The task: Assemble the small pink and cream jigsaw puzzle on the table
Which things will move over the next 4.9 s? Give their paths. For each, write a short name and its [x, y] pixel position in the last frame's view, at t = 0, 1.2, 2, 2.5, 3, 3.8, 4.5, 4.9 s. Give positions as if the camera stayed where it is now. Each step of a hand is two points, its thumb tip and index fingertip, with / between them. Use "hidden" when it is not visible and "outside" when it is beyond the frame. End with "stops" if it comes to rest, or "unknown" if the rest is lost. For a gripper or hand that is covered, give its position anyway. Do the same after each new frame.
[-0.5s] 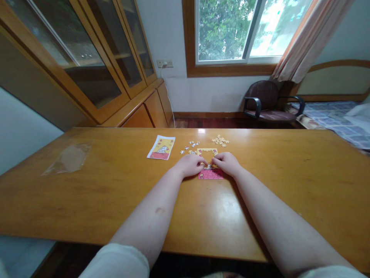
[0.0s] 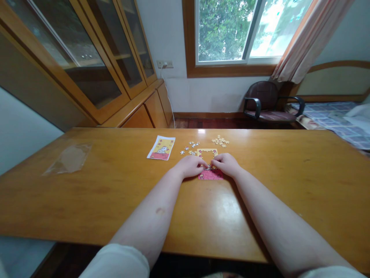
left hand: [201, 167]/[208, 169] [190, 154]/[194, 152] [190, 155]/[193, 152] [191, 156]/[195, 155] [192, 158]/[194, 157] [191, 161]/[191, 161] [191, 162]/[192, 161] [196, 161]/[196, 161]
right hand: [212, 162]/[212, 168] [216, 152]/[219, 160] stops

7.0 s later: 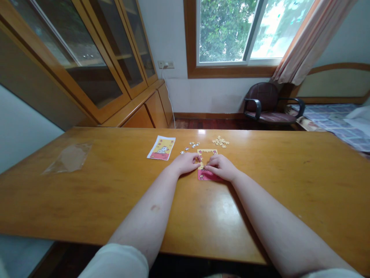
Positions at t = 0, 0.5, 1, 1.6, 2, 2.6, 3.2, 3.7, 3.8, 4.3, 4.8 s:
left hand: [199, 165]/[200, 163] [201, 166]/[200, 163] [201, 166]/[200, 163] [201, 166]/[200, 163] [202, 166]/[200, 163] [202, 166]/[200, 163] [201, 163]/[200, 162] [199, 161]/[199, 159] [199, 161]/[199, 159] [187, 150]/[188, 150] [196, 154]/[194, 144]
right hand: [204, 168]/[206, 172] [207, 159]/[208, 167] [206, 160]/[207, 167] [206, 162]/[209, 170] [205, 162]/[209, 171] [205, 163]/[209, 171] [214, 153]/[215, 161] [213, 154]/[212, 155] stops

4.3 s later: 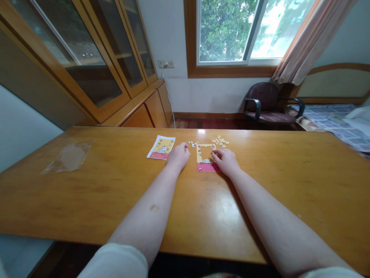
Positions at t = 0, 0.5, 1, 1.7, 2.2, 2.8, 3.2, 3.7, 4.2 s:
bunch of loose white patterned jigsaw pieces: [193, 144] [192, 144] [191, 144] [187, 150] [185, 156] stops
small white patterned jigsaw piece: hidden hidden hidden hidden hidden [185, 151] [184, 150] [208, 161] [206, 160]
left hand: [187, 150]/[188, 150] [196, 154]/[193, 144] [198, 151]/[193, 141] [197, 155]/[190, 145] [183, 148]/[184, 146] [185, 151]/[186, 151] [185, 151]/[184, 151] [205, 162]/[207, 162] [204, 161]/[205, 161]

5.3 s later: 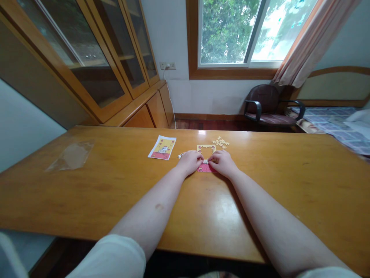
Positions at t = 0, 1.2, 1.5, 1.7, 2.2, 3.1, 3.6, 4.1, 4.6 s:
left hand: [202, 161]/[203, 161] [207, 166]/[209, 164] stops
right hand: [210, 162]/[209, 162] [219, 152]/[218, 160] [219, 152]/[218, 160] stops

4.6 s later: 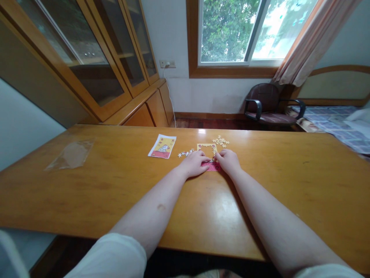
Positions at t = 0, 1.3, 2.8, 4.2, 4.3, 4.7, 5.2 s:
small white patterned jigsaw piece: hidden hidden [192, 155] [200, 158] [202, 158] stops
left hand: [209, 167]/[210, 161] [179, 154]/[181, 153] [191, 157]/[192, 157] [200, 161]/[200, 161] stops
right hand: [217, 153]/[216, 161] [217, 152]/[217, 160] [217, 151]/[217, 160] [216, 152]/[217, 161] [216, 152]/[217, 161] [211, 156]/[211, 160] [208, 161]/[206, 162]

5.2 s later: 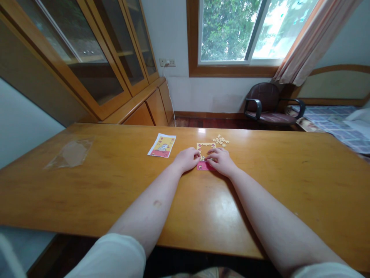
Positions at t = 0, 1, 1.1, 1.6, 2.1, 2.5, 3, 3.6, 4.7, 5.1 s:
left hand: [199, 158]/[199, 160] [199, 158]/[200, 159] [199, 158]/[200, 159] [200, 159]/[202, 156] [199, 158]/[200, 158] [198, 158]/[200, 157] [200, 158]/[201, 158] [198, 158]/[200, 154] [181, 145]/[184, 143] [179, 152]/[182, 151]
right hand: [208, 160]/[205, 161] [205, 161]/[205, 154] [205, 162]/[204, 155] [206, 160]/[205, 157] [207, 159]/[206, 158] [207, 159]/[205, 159] [206, 160]/[205, 159] [215, 154]/[213, 152] stops

